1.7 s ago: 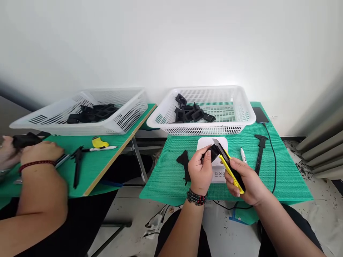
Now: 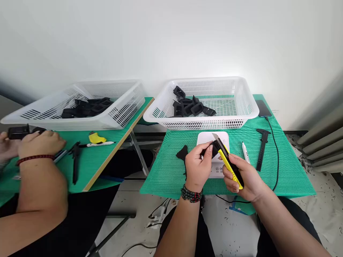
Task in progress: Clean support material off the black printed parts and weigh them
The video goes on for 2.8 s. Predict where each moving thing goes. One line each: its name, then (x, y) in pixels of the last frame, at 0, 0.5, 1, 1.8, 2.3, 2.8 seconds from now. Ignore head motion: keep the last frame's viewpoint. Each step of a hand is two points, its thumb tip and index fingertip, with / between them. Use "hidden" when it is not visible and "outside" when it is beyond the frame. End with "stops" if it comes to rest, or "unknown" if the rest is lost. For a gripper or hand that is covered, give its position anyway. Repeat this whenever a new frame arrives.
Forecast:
black printed part: (212, 150) (210, 148) (210, 149) (209, 150) (203, 143) (197, 152)
yellow and black utility knife: (228, 161) (225, 161) (226, 153) (228, 151) (230, 149) (223, 161)
left hand: (211, 146)/(214, 142) (205, 143)/(208, 143) (206, 144)/(208, 144) (204, 147)/(204, 147) (196, 142)/(196, 136) (188, 139)/(194, 134)
right hand: (228, 153)/(224, 160) (227, 156)/(222, 162) (226, 158)/(220, 156) (228, 156)/(223, 157) (230, 154)/(224, 154) (226, 168)/(221, 168)

